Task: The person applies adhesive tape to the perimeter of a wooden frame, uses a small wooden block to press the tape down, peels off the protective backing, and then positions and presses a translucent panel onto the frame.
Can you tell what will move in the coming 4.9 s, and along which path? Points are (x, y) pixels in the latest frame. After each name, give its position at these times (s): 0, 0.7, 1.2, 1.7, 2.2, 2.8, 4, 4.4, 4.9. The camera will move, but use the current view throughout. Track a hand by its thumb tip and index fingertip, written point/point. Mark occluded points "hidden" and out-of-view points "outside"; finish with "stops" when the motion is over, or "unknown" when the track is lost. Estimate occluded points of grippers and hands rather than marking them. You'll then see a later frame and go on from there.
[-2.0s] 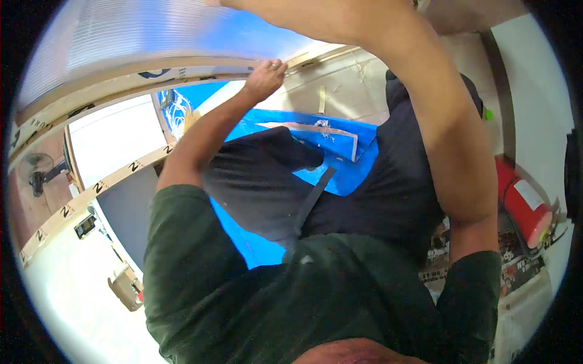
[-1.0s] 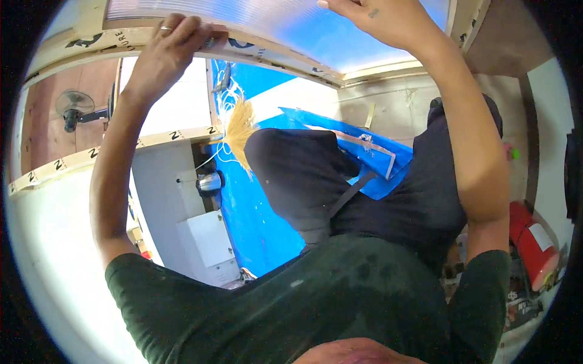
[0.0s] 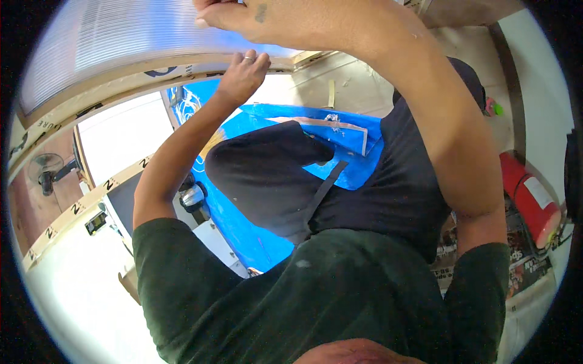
small wooden block: (263, 64) (300, 77) (129, 83) (60, 120) (70, 109) (116, 88) (226, 77) (150, 72) (176, 66)
left hand: (261, 71)/(263, 62) (304, 80)/(309, 77) (124, 103)/(126, 81) (50, 133)/(42, 110) (60, 120)/(61, 99) (103, 100)/(113, 73) (217, 85)/(229, 74) (131, 92)/(147, 61) (161, 80)/(173, 58)
right hand: (216, 10)/(229, 9) (215, 6)/(231, 6) (239, 23)/(246, 15) (189, 62)/(198, 52) (188, 59)/(197, 54) (188, 63)/(195, 57) (226, 31)/(229, 28) (227, 25)/(230, 25) (216, 24)/(219, 23)

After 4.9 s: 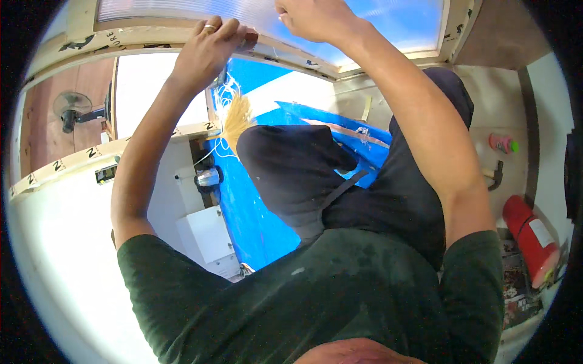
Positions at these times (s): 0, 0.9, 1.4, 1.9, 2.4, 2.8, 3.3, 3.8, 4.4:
small wooden block: (246, 38) (299, 56) (321, 66) (335, 96) (350, 130) (340, 121) (331, 118) stops
left hand: (229, 45)/(246, 30) (295, 60)/(298, 55) (320, 70)/(321, 66) (345, 74)/(347, 69) (346, 131)/(348, 121) (334, 122)/(334, 115) (326, 120)/(321, 115) (327, 116)/(319, 111) (323, 116)/(316, 112)
right hand: (290, 14)/(292, 14) (292, 9)/(294, 11) (289, 13)/(291, 14) (292, 20)/(294, 19) (237, 33)/(239, 23) (217, 8)/(222, 6) (206, 8)/(212, 1) (175, 25)/(150, 3) (176, 31)/(143, 8)

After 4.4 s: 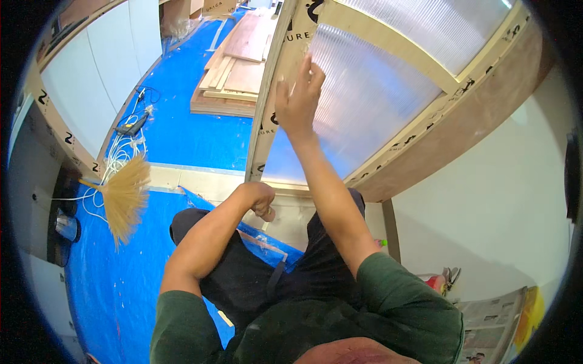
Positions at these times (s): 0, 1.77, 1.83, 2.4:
small wooden block: (267, 213) (252, 213) (257, 206) (291, 174)
left hand: (258, 213)/(254, 208) (239, 214)/(246, 206) (244, 207)/(252, 197) (290, 179)/(289, 174)
right hand: (281, 79)/(311, 53) (265, 158)/(267, 158) (265, 158)/(267, 159) (279, 172)/(272, 172)

